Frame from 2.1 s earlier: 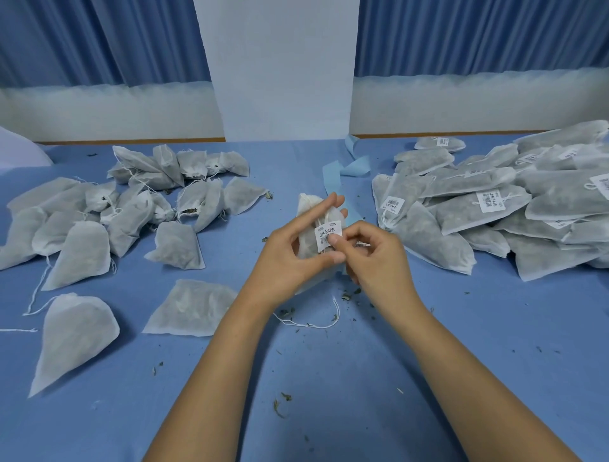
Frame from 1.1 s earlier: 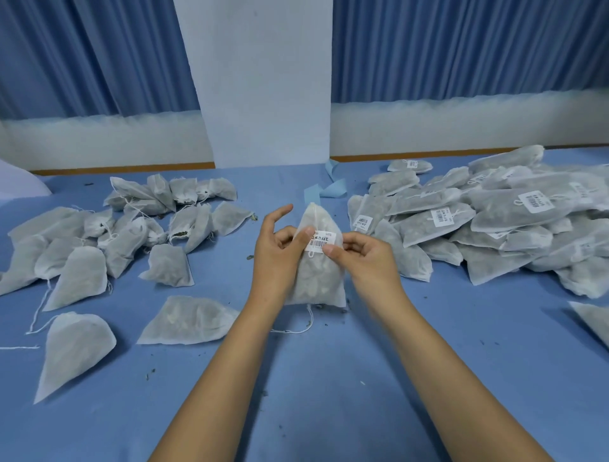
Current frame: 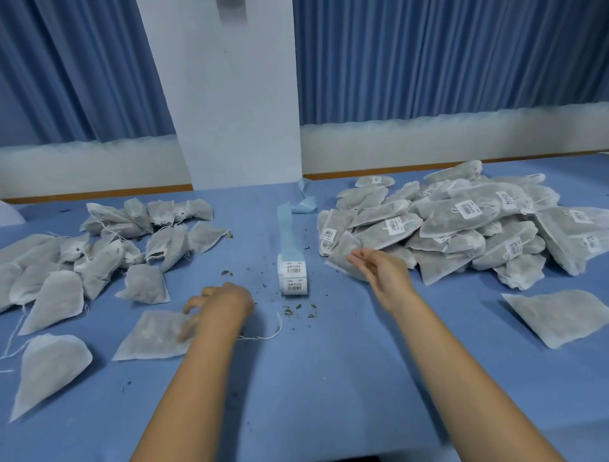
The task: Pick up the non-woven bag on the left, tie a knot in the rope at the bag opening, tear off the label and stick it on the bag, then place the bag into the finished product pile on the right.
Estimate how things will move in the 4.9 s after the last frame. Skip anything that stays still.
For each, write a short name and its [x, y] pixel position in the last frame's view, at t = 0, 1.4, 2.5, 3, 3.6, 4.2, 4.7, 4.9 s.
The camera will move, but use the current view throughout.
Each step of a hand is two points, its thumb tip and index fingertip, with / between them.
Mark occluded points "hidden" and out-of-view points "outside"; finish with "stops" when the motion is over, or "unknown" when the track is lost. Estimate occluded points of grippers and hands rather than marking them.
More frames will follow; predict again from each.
white non-woven drawstring bag: [160, 335] [249, 275] [247, 296] [257, 287] stops
left hand: [230, 309]/[216, 293] [275, 268]/[272, 267] [266, 253]/[272, 248] [286, 278]/[292, 274] [274, 263]/[277, 264] stops
right hand: [362, 255]/[358, 253] [294, 251]/[293, 256] [288, 268]/[283, 268] [288, 264]/[285, 269] [275, 275]/[276, 280] [285, 260]/[284, 267] [276, 265]/[281, 266] [285, 262]/[283, 265]

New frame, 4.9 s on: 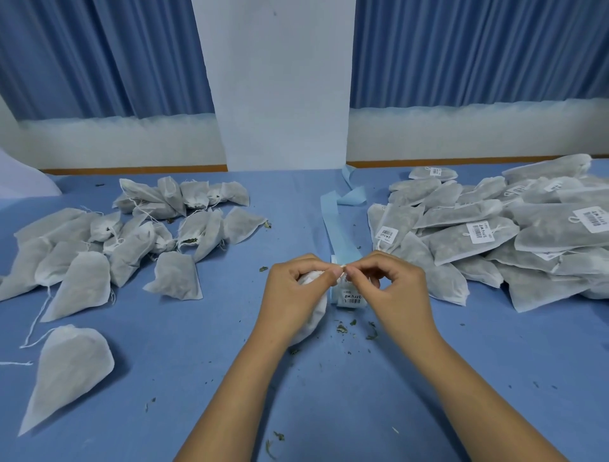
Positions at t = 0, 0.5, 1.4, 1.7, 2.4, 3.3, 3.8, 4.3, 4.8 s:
white non-woven drawstring bag: [310, 305] [297, 314] [301, 289] [313, 295] [296, 282] [319, 270] [318, 273] [289, 284] [316, 293]
roll of barcode labels with blue backing: [349, 289] [349, 289] [349, 289] [349, 289] [349, 289] [346, 289] [348, 288] [352, 285] [353, 274]
white barcode label: hidden hidden hidden hidden [353, 277] [343, 273] [343, 272] [301, 239] [348, 263]
left hand: [338, 268]/[345, 274] [328, 282]/[337, 274] [308, 256]/[327, 250] [333, 283]/[319, 232] [294, 269]/[320, 264] [339, 283]/[336, 272] [335, 283]/[333, 274] [288, 241]/[291, 237] [337, 272]/[332, 240]
right hand: [346, 270]/[345, 274] [389, 247]/[387, 253] [318, 285]/[317, 290] [351, 289]/[336, 284] [365, 280]/[371, 265] [342, 281]/[350, 282] [345, 292]/[351, 277] [354, 258]/[365, 276] [344, 261]/[345, 258]

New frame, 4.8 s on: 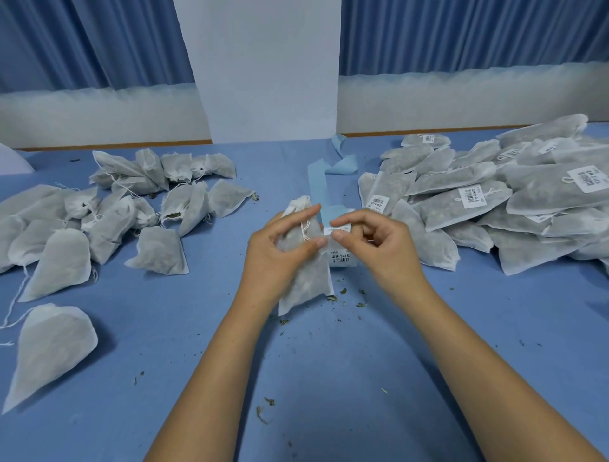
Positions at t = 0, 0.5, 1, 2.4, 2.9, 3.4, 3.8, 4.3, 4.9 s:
white non-woven drawstring bag: [304, 262] [303, 261] [296, 261] [311, 265] [311, 262] [323, 266] [339, 248] [425, 222] [493, 141]
white barcode label: [337, 231] [337, 242] [312, 254] [317, 234] [314, 237] [326, 245] [345, 231] [439, 207] hidden
left hand: [325, 240]/[319, 207] [303, 217]/[310, 206] [299, 231]/[289, 221] [311, 252]/[326, 216] [315, 240]/[320, 205] [325, 246]/[333, 210] [344, 211]/[331, 170] [420, 196]/[393, 188] [387, 223]/[401, 213]
right hand: [332, 228]/[333, 225] [344, 230]/[346, 237] [309, 264]/[310, 268] [329, 234]/[330, 236] [317, 252]/[314, 249] [327, 238]/[332, 240] [351, 227]/[351, 231] [442, 244]/[436, 245] [372, 239]/[357, 229]

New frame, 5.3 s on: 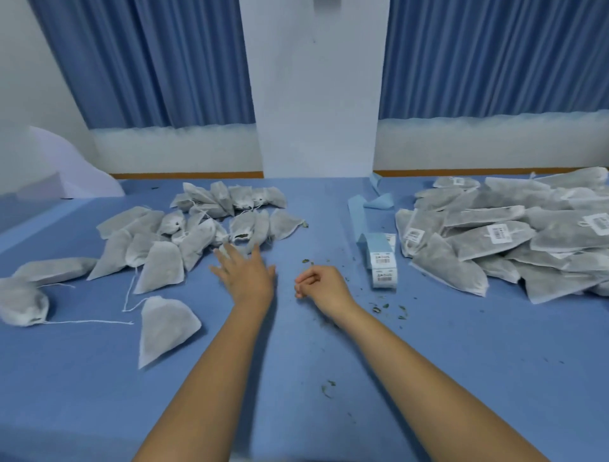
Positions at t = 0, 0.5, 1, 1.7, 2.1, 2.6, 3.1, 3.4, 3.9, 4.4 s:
white non-woven drawstring bag: [238, 259] [302, 264] [348, 257] [353, 280] [355, 279] [355, 276] [357, 276] [358, 277] [358, 276] [359, 282]
left hand: [268, 265]/[252, 249] [285, 277]/[290, 256] [361, 246]/[358, 254] [366, 252]/[376, 249] [372, 272]/[375, 273] [365, 256]/[372, 257] [371, 256]/[375, 261] [373, 258]/[378, 261] [373, 257]/[373, 262] [374, 261]/[379, 267]
right hand: [305, 291]/[297, 286] [333, 260]/[320, 229] [359, 257]/[355, 258] [383, 260]/[372, 258] [382, 257]/[378, 258] [370, 268]/[367, 267] [374, 261]/[374, 265] [373, 262]/[373, 269] [381, 257]/[380, 261] [377, 260]/[376, 264]

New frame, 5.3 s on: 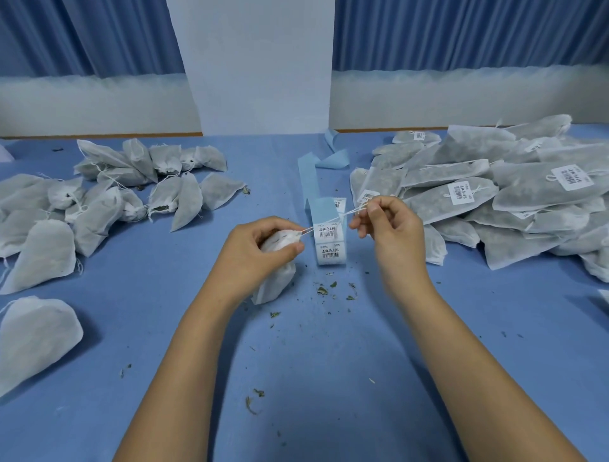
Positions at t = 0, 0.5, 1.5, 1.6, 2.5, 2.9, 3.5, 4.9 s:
white non-woven drawstring bag: [277, 267] [265, 249] [296, 217] [297, 218] [244, 208] [296, 224] [296, 245] [375, 246]
white barcode label: [327, 232] [325, 230] [321, 225] [320, 225] [274, 209] [324, 232] [325, 221] [371, 232]
left hand: [305, 243]/[307, 235] [244, 198]/[266, 195] [309, 233]/[312, 206] [315, 242]/[315, 218] [263, 208]/[268, 205] [311, 227]/[311, 223] [303, 234]/[306, 197] [363, 212]/[337, 188]
right hand: [370, 206]/[365, 211] [282, 255]/[281, 258] [323, 243]/[322, 238] [322, 242]/[317, 241] [339, 224]/[348, 233] [329, 226]/[327, 238] [336, 222]/[342, 227] [373, 237]/[376, 240]

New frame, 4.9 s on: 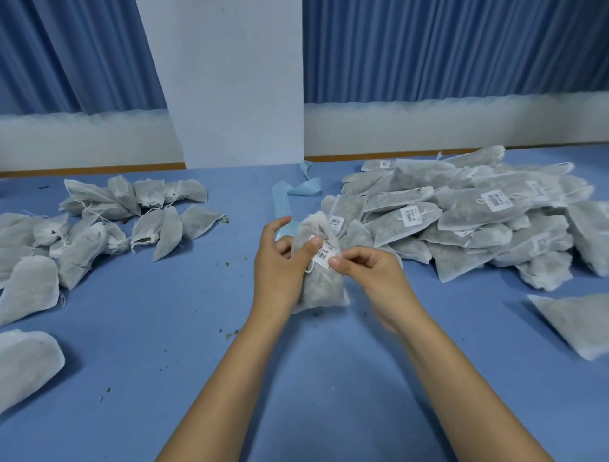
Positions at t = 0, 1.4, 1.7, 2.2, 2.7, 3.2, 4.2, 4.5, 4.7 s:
white non-woven drawstring bag: [319, 267] hidden hidden hidden [440, 173] stops
white non-woven drawstring bag: [26, 364] [26, 364] [11, 360] [169, 305] [230, 284] [265, 290] [266, 287] [259, 290] [260, 289]
left hand: [318, 238]/[296, 218] [195, 274]/[217, 266] [55, 353]/[0, 342] [154, 311]/[172, 293] [276, 259]/[274, 263] [262, 248]/[275, 254] [282, 260]/[285, 261] [259, 250]/[264, 255] [264, 253]/[267, 260]
right hand: [327, 259]/[329, 262] [199, 294]/[174, 292] [99, 336]/[88, 341] [198, 271]/[191, 269] [291, 249]/[289, 245] [298, 251]/[297, 250] [299, 255]/[292, 254] [278, 279]/[272, 281] [272, 267]/[273, 261]

